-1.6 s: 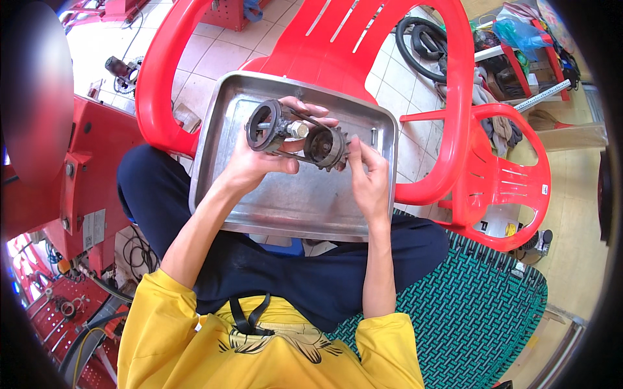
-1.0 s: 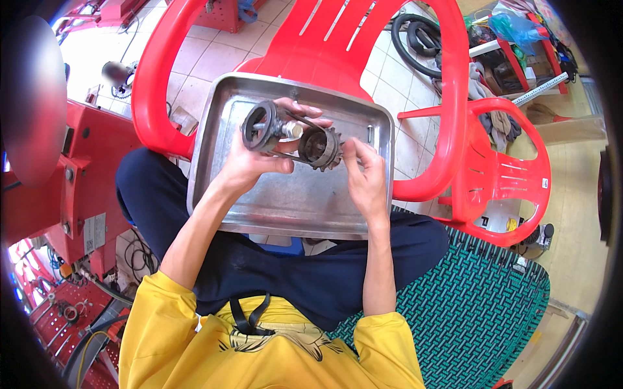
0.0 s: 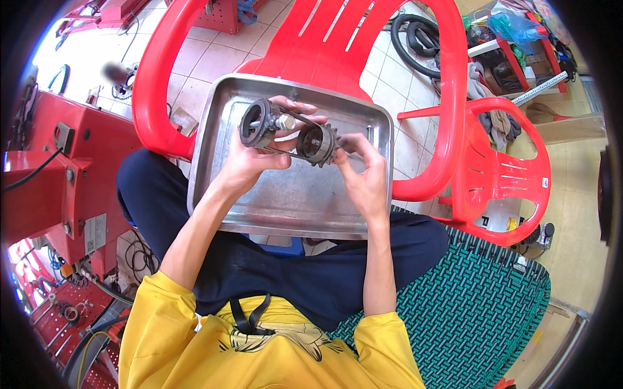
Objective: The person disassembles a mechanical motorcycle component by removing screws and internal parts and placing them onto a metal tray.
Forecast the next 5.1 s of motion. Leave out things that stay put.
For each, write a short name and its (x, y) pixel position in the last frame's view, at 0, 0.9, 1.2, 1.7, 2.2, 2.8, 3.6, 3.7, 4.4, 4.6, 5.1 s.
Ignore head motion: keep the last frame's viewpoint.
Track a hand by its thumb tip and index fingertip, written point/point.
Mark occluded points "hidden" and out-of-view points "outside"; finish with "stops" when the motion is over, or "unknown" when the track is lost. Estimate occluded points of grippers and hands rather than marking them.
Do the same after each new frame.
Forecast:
left hand: (290, 159)/(294, 102) (290, 160)/(294, 98) (288, 161)/(294, 96) (286, 158)/(292, 95) (285, 154)/(289, 91) (279, 145)/(283, 86) (274, 142)/(281, 85) (276, 143)/(282, 86) (278, 145)/(284, 87) (276, 143)/(282, 87) (291, 141)/(287, 80)

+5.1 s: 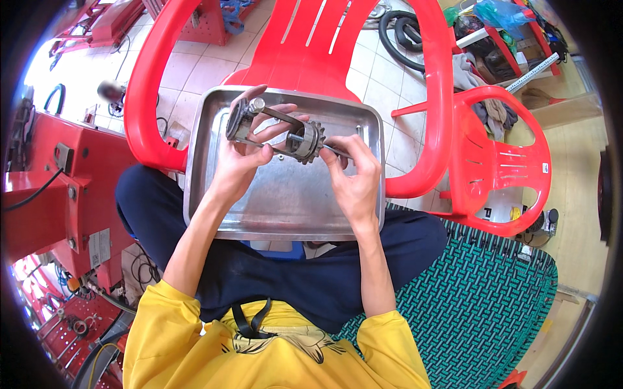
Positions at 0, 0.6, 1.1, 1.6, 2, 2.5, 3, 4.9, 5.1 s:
metal cage assembly with sprocket end: (274, 131) (290, 141) (278, 143) (276, 144) (272, 145) (271, 146) (270, 148) (266, 145) (265, 143)
long threaded metal rod: (333, 150) (340, 148) (336, 152) (335, 150) (330, 153) (329, 153) (321, 156) (328, 159) (334, 154)
left hand: (272, 147)/(269, 88) (273, 122)/(280, 126) (256, 119)/(259, 126) (233, 113)/(258, 130) (226, 112)/(250, 131) (224, 117)/(246, 133) (221, 116)/(245, 134) (259, 151)/(246, 116) (259, 151)/(242, 113)
right hand: (322, 148)/(329, 147) (341, 145)/(348, 148) (324, 151)/(333, 151) (324, 148)/(334, 150) (319, 152)/(328, 150) (321, 153)/(330, 149) (321, 155)/(330, 152) (331, 161)/(342, 157) (335, 155)/(346, 153)

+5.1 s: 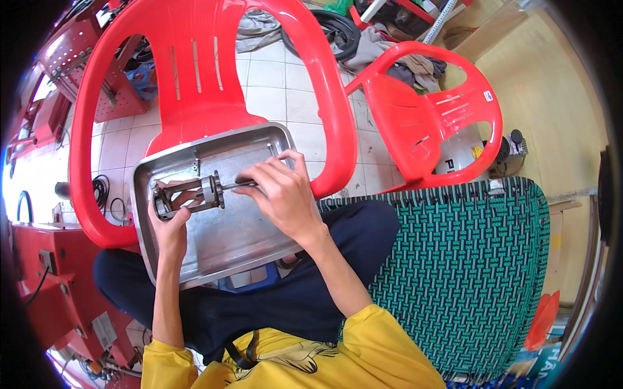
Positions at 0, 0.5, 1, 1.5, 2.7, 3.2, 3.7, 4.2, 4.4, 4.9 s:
left hand: (183, 205)/(164, 178) (203, 216)/(182, 180) (213, 214)/(180, 188) (205, 211)/(175, 184) (200, 211)/(172, 168) (200, 210)/(173, 169) (202, 209)/(174, 168) (197, 211)/(170, 169) stops

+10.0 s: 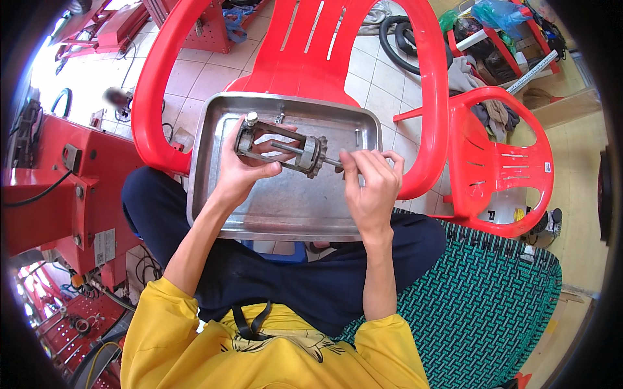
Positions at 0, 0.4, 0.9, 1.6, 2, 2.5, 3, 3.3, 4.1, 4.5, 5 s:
long threaded metal rod: (324, 159) (323, 156) (324, 160) (324, 158) (323, 157) (320, 155) (317, 156) (317, 159) (314, 154) stops
left hand: (284, 167)/(271, 114) (284, 166)/(270, 113) (285, 167)/(270, 114) (284, 167)/(270, 117) (286, 165)/(272, 114) (285, 165)/(271, 114) (280, 164)/(272, 116) (281, 166)/(274, 118) (278, 159)/(270, 114) stops

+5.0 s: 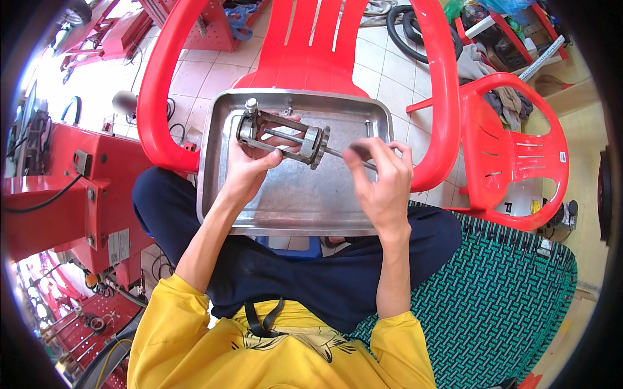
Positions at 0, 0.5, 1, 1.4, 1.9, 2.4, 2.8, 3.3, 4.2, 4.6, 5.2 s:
metal cage assembly with sprocket end: (283, 136) (282, 135) (281, 134) (279, 137) (268, 134) (275, 144) (270, 135) (254, 127) (278, 132) (279, 133) (282, 136)
long threaded metal rod: (320, 147) (319, 147) (317, 146) (315, 147) (314, 145) (317, 157) (313, 147) (297, 143) (311, 145) stops
left hand: (282, 154)/(276, 111) (282, 155)/(278, 111) (282, 154)/(276, 110) (279, 153)/(269, 112) (268, 144)/(256, 112) (277, 154)/(265, 117) (271, 150)/(257, 114) (251, 141)/(246, 108) (274, 142)/(269, 107) (276, 148)/(273, 107) (280, 151)/(278, 109)
right hand: (341, 154)/(357, 157) (339, 155)/(354, 155) (334, 156)/(349, 156) (334, 159)/(348, 156) (333, 152)/(345, 151) (338, 165)/(348, 164) (334, 158)/(343, 159) (316, 149)/(325, 153) (328, 146)/(331, 153) (328, 158)/(335, 159) (330, 159)/(337, 159)

